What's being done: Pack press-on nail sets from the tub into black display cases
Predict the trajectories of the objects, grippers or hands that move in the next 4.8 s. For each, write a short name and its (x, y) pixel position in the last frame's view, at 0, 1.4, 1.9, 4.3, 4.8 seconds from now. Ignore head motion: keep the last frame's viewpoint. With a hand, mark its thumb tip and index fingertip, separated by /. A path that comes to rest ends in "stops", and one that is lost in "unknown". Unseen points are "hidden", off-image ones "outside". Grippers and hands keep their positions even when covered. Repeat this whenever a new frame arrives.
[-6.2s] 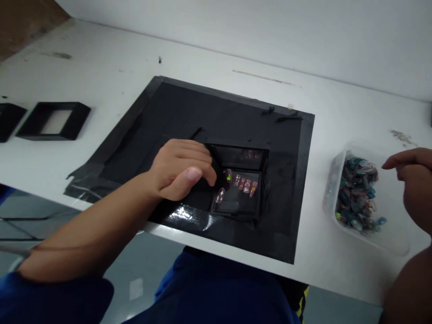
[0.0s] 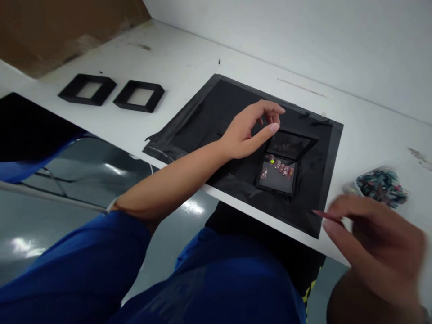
clear plastic tub of press-on nails: (379, 189) (379, 189) (379, 189) (381, 215) (388, 213)
reddish-brown press-on nail: hidden (282, 188) (280, 187) (271, 179) (271, 179)
left hand: (275, 128)/(282, 114) (283, 145)/(287, 135) (282, 150)/(287, 135) (371, 227)/(350, 226) (381, 219)/(355, 221)

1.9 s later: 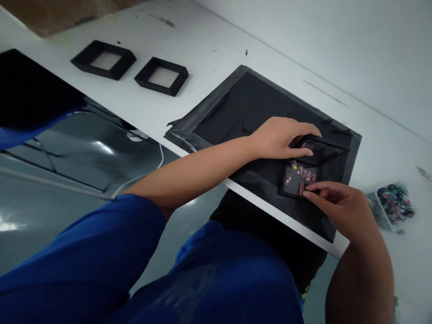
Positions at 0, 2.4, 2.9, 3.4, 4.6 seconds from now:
clear plastic tub of press-on nails: (390, 208) (384, 227) (390, 228) (373, 229) (381, 228)
reddish-brown press-on nail: (302, 189) (294, 181) stops
left hand: (311, 154)/(315, 140) (386, 236)/(365, 233) (400, 230)/(372, 229) (383, 227)/(372, 225) (406, 229)/(399, 227)

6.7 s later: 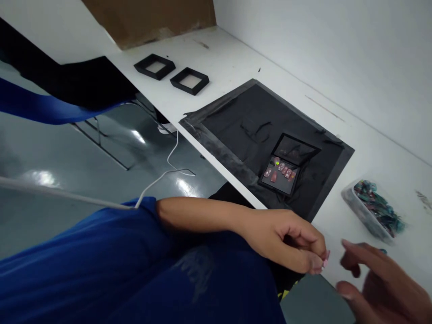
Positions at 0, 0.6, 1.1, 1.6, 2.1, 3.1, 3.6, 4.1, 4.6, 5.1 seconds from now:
clear plastic tub of press-on nails: (373, 210) (373, 210) (373, 210) (373, 210) (373, 210) (373, 210) (361, 228) (355, 231) stops
pink decorated press-on nail: (325, 260) (292, 231) (290, 200) (281, 184) (280, 180) stops
left hand: (312, 283)/(307, 272) (293, 241)/(281, 244) (271, 203)/(271, 201) (261, 179)/(268, 171) (261, 177)/(267, 172) (307, 209)/(308, 200) (358, 247)/(342, 219) (353, 262)/(343, 230) (353, 267)/(338, 231) (361, 263)/(344, 231)
right hand: (332, 269)/(349, 244) (291, 242)/(298, 221) (290, 211)/(293, 195) (284, 196)/(286, 185) (282, 197)/(283, 187) outside (391, 213)/(390, 207) (380, 216)/(382, 207) (380, 215)/(384, 204) (381, 217)/(379, 206)

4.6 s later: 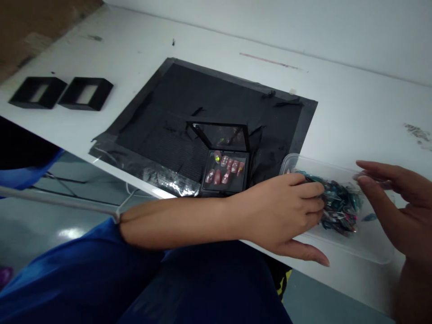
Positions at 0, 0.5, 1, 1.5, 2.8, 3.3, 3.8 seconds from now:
clear plastic tub of press-on nails: (337, 207) (336, 207) (337, 207) (340, 206) (341, 212) (352, 194) (365, 174)
left hand: (326, 270)/(311, 218) (334, 264)/(318, 216) (330, 234)/(313, 218) (329, 239)/(335, 221) (331, 218)/(339, 221) (341, 260)/(348, 268) outside
right hand: (359, 181)/(362, 164) (360, 183)/(357, 168) (359, 184)/(358, 170) (359, 187)/(358, 171) (360, 191)/(363, 171) unknown

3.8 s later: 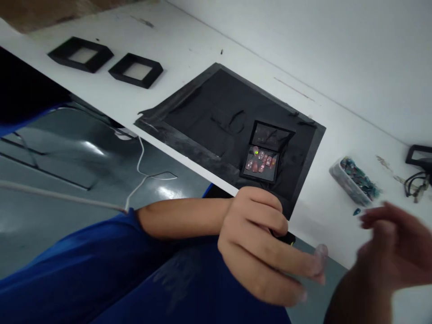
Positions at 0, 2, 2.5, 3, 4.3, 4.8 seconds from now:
glittery mauve press-on nail: (321, 255) (268, 189) (270, 185) (277, 174) (263, 170) (268, 168)
left hand: (291, 284)/(287, 294) (265, 206)/(267, 195) (270, 200)/(278, 186) (242, 190)/(258, 182) unknown

